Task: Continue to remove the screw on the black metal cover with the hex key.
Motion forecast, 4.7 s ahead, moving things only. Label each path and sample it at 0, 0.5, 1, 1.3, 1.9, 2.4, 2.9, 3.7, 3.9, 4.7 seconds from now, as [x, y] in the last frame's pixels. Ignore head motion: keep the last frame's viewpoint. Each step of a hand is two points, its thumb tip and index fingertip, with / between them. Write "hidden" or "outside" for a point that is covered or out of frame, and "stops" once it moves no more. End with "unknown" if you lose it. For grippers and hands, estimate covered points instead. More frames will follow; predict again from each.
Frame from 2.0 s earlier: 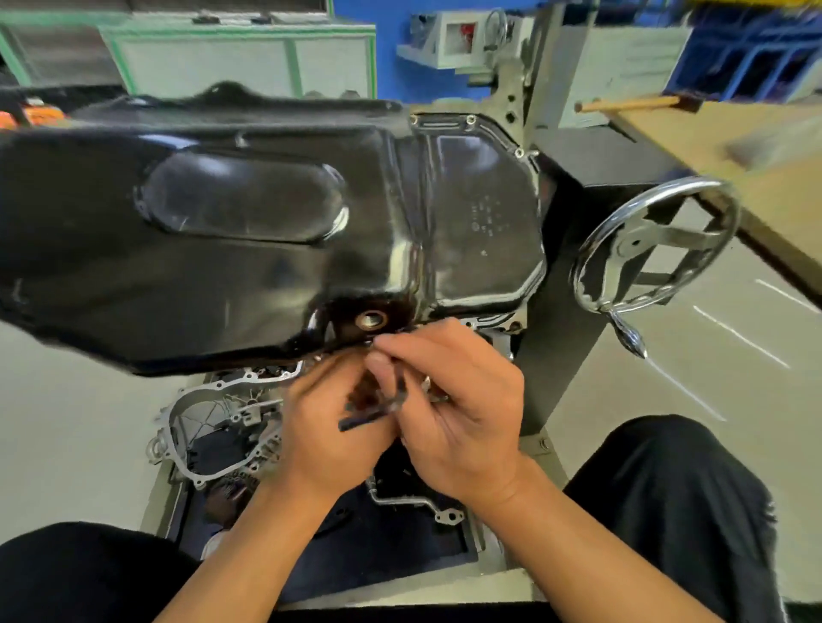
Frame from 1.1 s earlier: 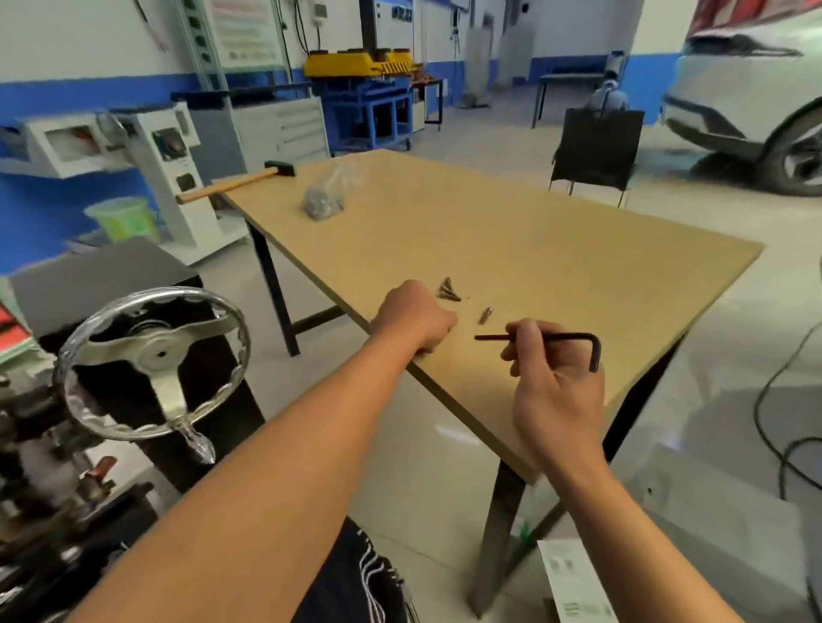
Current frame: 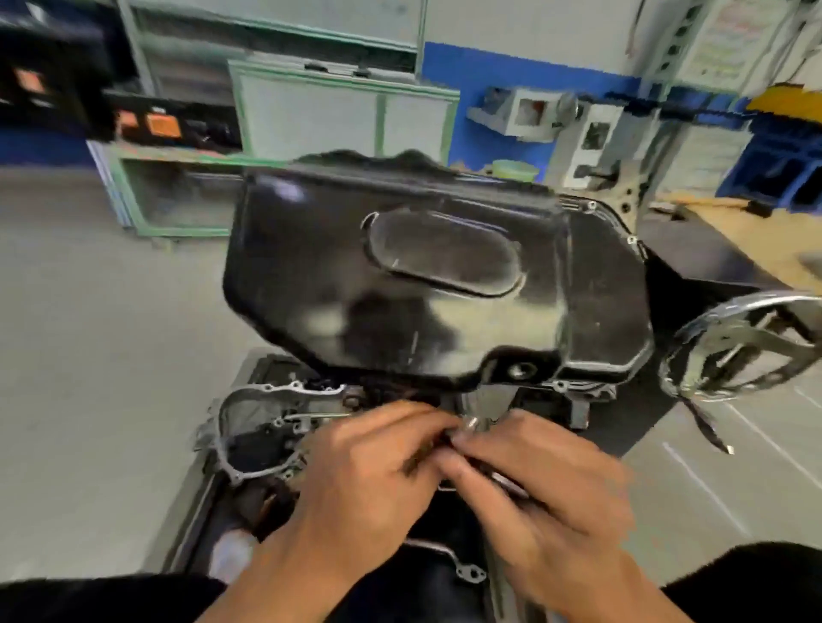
black L-shaped hex key: [473, 460] [395, 443] [370, 431] [372, 429] [373, 420] [375, 412] [337, 429] [335, 420] [342, 416] [323, 412]
left hand: [438, 437]/[456, 414] [355, 431]/[366, 403] [329, 416]/[344, 389] [333, 413]/[348, 388] [336, 402]/[348, 380] [341, 398]/[360, 382] [335, 398]/[335, 396] [324, 395]/[337, 373] [323, 390]/[339, 389] [320, 386]/[331, 393]
right hand: [441, 454]/[446, 442] [368, 437]/[375, 418] [351, 426]/[352, 410] [353, 422]/[355, 408] [353, 416]/[355, 398] [352, 410]/[357, 394] [332, 424]/[334, 408] [339, 413]/[335, 391] [338, 415]/[337, 388] [333, 417]/[342, 384]

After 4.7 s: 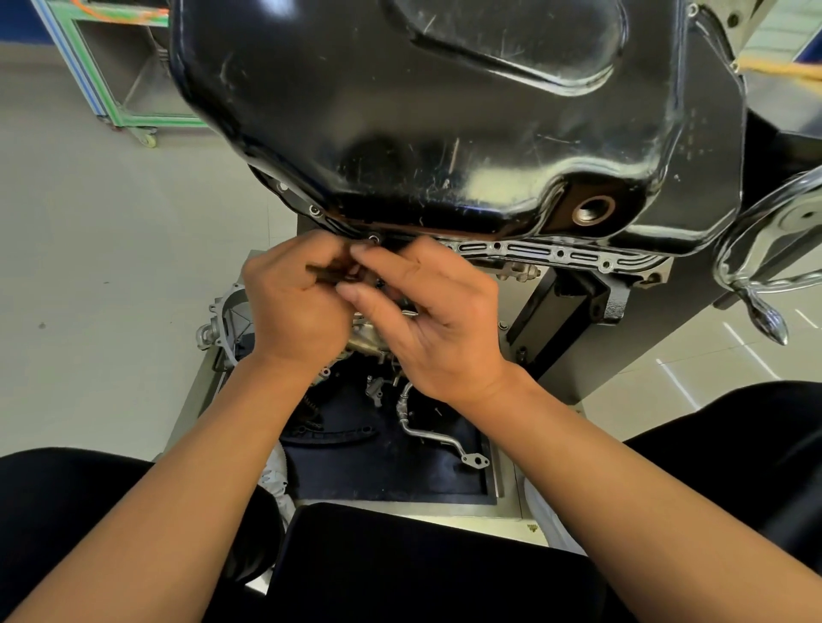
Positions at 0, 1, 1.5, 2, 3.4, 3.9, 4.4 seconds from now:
black L-shaped hex key: [349, 274] [378, 288] [372, 296] [366, 290] [362, 272] [377, 290] [368, 286]
left hand: [344, 247]/[358, 256] [360, 251]/[379, 243] [353, 251]/[369, 266] [352, 264]/[364, 267] [372, 255]/[377, 232] [364, 239]/[372, 230] [370, 250]/[376, 232]
right hand: [362, 277]/[372, 238] [378, 272]/[375, 233] [356, 286]/[363, 268] [371, 286]/[382, 260] [366, 273]/[369, 262] [371, 273]/[372, 260] [374, 276]/[373, 259]

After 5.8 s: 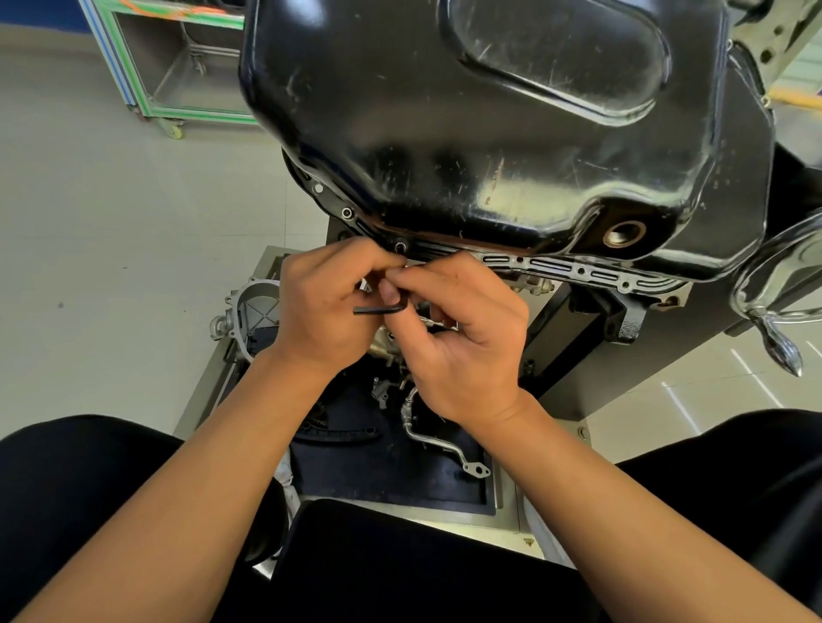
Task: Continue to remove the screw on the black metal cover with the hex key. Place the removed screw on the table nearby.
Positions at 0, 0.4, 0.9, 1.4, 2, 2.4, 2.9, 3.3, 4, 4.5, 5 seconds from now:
black L-shaped hex key: [401, 301] [420, 289] [416, 286] [410, 293] [420, 293] [417, 297] [425, 289] [519, 289] outside outside outside
small metal screw: [401, 247] [401, 247] [402, 248] [402, 246] [402, 245] [402, 244] [384, 251] [675, 325] outside outside hidden
left hand: [400, 242]/[395, 257] [392, 256]/[395, 256] [395, 256]/[398, 255] [392, 259]/[397, 246] [395, 255]/[402, 244] [403, 243]/[407, 248] [379, 257]/[385, 235] [451, 308]/[471, 288] outside outside outside
right hand: [400, 284]/[403, 269] [401, 281]/[404, 267] [403, 283]/[407, 265] [403, 284]/[407, 264] [402, 278]/[404, 263] [401, 276]/[404, 261] [405, 275]/[408, 261] [510, 273]/[496, 269] outside outside outside

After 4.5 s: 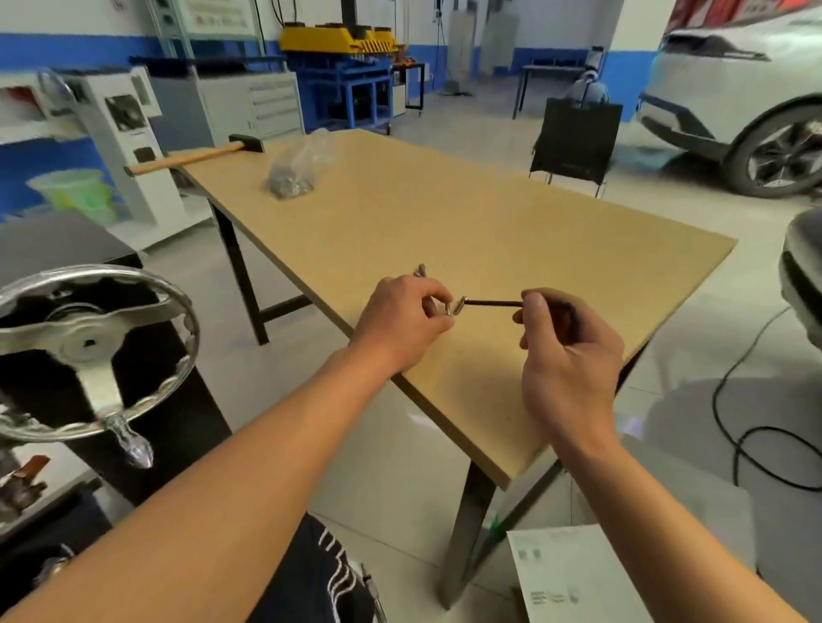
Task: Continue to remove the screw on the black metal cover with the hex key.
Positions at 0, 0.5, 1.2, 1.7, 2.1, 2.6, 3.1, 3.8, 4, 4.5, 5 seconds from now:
black L-shaped hex key: [516, 304] [290, 357] hidden hidden hidden hidden hidden hidden hidden hidden hidden
left hand: [453, 317]/[452, 300] [278, 384]/[298, 358] unknown
right hand: [531, 292]/[519, 296] [276, 319]/[271, 364] unknown

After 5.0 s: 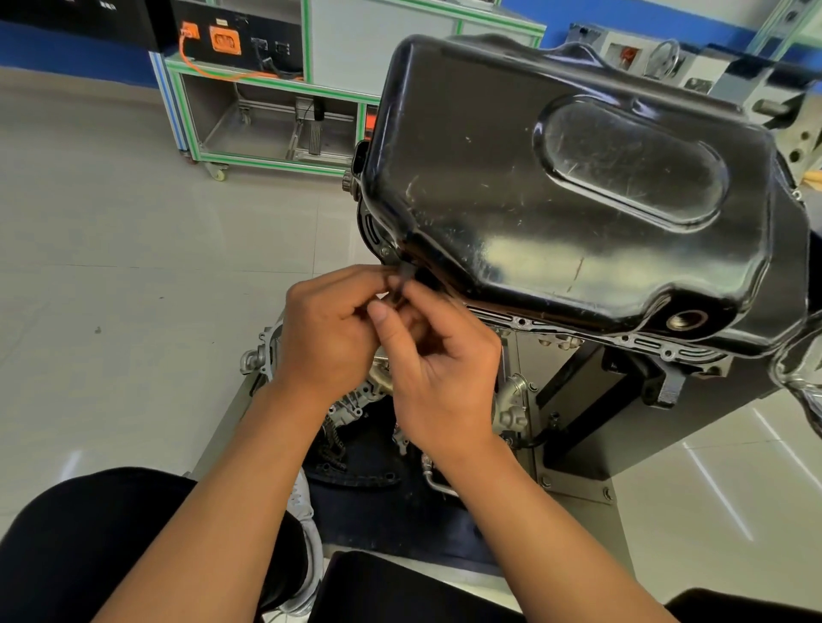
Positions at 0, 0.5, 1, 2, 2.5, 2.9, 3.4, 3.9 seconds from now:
black L-shaped hex key: [397, 289] [401, 299] [412, 322] [406, 311] [401, 304] [411, 316] [398, 323] [406, 324]
left hand: [400, 285]/[404, 282] [387, 284]/[404, 281] [397, 281]/[406, 297] [394, 286]/[396, 308] [395, 280]/[395, 302] [387, 282]/[394, 300] [401, 278]/[396, 300] [403, 281]/[395, 289]
right hand: [382, 308]/[398, 280] [398, 303]/[404, 279] [401, 304]/[409, 284] [399, 307]/[409, 286] [398, 306]/[408, 287] [399, 308]/[409, 286] [395, 309]/[402, 290] [398, 307]/[403, 296]

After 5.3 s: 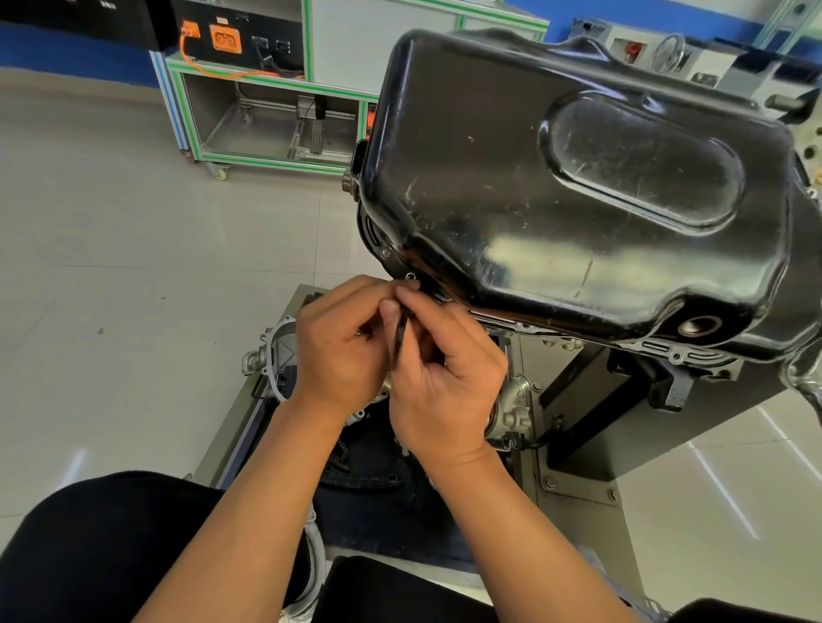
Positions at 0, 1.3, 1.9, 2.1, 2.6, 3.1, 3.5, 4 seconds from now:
left hand: [404, 281]/[411, 296] [405, 291]/[398, 310] [404, 285]/[401, 288] [403, 282]/[406, 301] [399, 284]/[394, 309] [393, 277]/[392, 301] stops

